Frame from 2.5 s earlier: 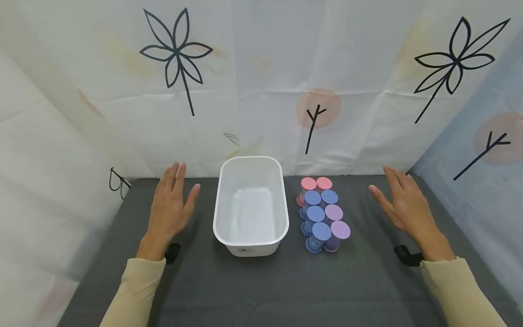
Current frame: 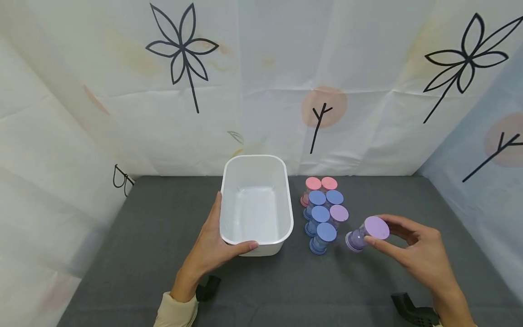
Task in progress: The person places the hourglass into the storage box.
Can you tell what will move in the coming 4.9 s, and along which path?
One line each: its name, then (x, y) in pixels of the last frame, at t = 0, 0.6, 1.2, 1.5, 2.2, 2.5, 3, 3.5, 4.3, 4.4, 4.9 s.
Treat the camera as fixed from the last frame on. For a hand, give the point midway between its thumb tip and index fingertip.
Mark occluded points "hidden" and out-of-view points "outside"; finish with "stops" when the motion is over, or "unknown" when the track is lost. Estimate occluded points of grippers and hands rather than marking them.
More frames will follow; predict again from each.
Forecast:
purple hourglass: (367, 233) (349, 203) (277, 179) (258, 173) (244, 175) (243, 177) (245, 180) (246, 182) stops
right hand: (373, 232) (354, 200) (275, 171) (255, 164) (239, 166) (239, 170) (240, 173) (240, 176) (242, 176) (243, 175) (247, 162)

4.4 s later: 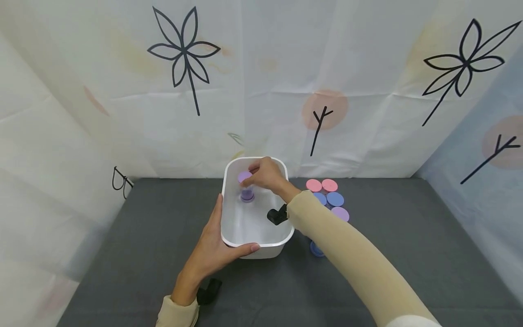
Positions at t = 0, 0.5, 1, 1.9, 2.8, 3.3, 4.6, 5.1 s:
blue hourglass: (316, 251) (316, 251) (316, 251) (316, 251) (316, 251) (316, 251) (326, 244) (330, 245)
right hand: (243, 177) (248, 165) (264, 166) (318, 200) (335, 232) (329, 237) (325, 236) (330, 233)

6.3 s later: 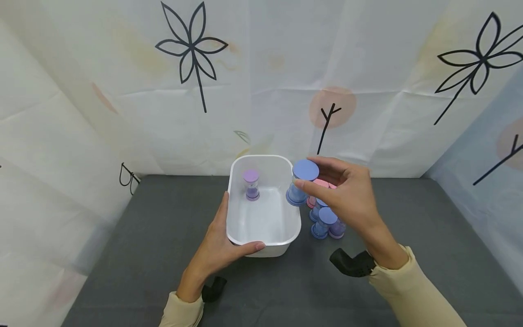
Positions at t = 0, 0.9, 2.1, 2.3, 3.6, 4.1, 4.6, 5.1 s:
blue hourglass: (301, 183) (274, 165) (268, 181) (267, 181) (269, 184) stops
right hand: (302, 173) (270, 153) (263, 172) (263, 174) (266, 179) (268, 176) (268, 177) (277, 172)

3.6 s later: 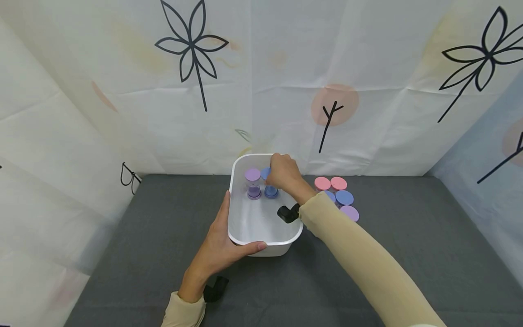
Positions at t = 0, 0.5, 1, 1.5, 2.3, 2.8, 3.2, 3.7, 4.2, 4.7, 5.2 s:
purple hourglass: (350, 214) (350, 214) (350, 214) (350, 214) (350, 214) (350, 214) (350, 214) (350, 214) (355, 229) (356, 230) (374, 229)
right hand: (267, 178) (269, 175) (269, 176) (278, 171) (339, 188) (358, 200) (358, 204) (350, 212) (348, 216) (348, 217) (359, 213)

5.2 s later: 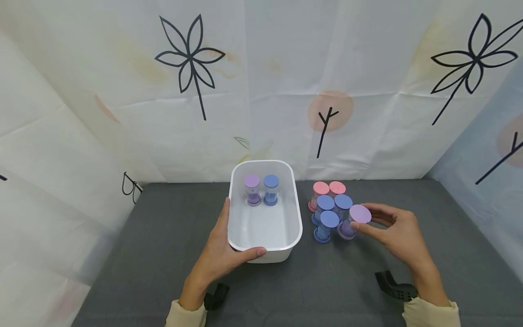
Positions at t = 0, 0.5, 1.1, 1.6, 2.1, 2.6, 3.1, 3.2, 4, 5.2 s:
purple hourglass: (354, 222) (361, 218) (356, 215) (329, 196) (288, 184) (264, 180) (254, 183) (254, 184) (251, 197) (253, 204)
right hand: (357, 216) (365, 212) (360, 208) (333, 187) (289, 173) (261, 169) (249, 174) (247, 175) (246, 191) (248, 200)

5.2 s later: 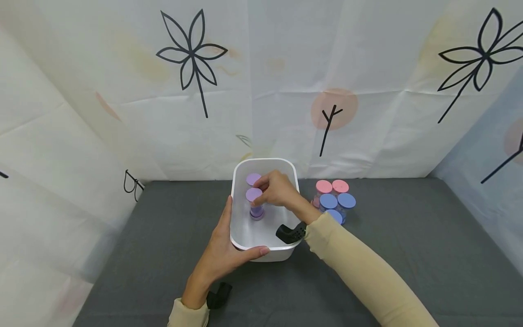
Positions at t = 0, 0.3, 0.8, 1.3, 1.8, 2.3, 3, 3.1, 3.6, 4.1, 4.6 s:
right hand: (251, 199) (251, 199) (251, 199) (254, 189) (285, 183) (324, 197) (335, 216) (334, 217) stops

